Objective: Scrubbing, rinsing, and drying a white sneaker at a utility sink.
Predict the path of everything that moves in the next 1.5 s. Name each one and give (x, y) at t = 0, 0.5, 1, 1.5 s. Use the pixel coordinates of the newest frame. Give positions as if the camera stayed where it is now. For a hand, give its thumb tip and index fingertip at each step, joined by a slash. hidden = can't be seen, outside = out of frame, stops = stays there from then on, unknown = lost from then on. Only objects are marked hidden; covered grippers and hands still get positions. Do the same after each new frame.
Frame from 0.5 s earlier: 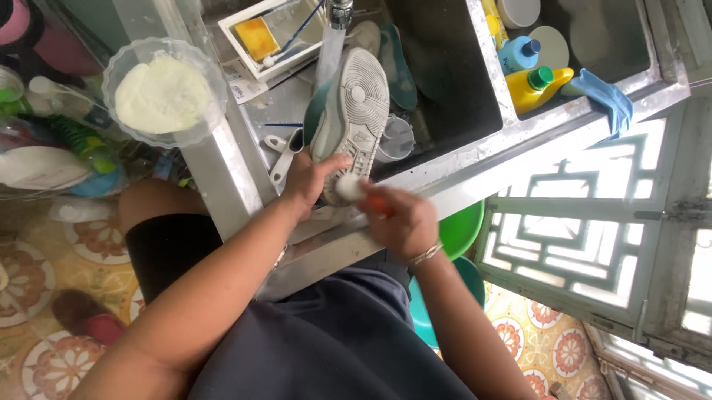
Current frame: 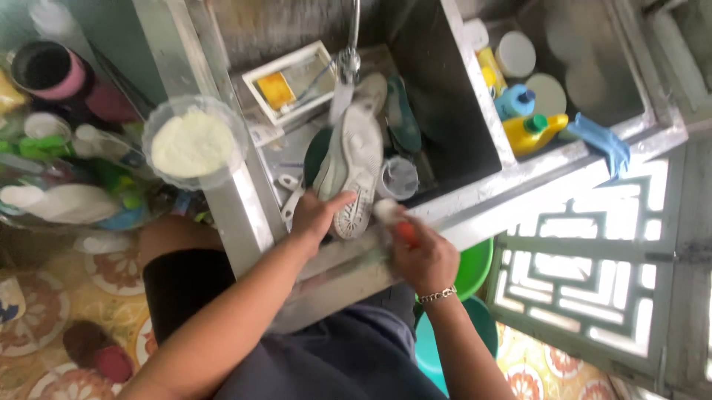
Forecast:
white sneaker: (354, 169) (333, 144) (340, 114) hidden
orange-handled scrub brush: (397, 223) (353, 152) (365, 131) hidden
left hand: (352, 196)/(344, 189) (342, 192)/(314, 178) (330, 166)/(338, 143) (349, 133)/(367, 140)
right hand: (384, 232)/(389, 217) (321, 165)/(333, 161) (335, 144)/(353, 130) unknown

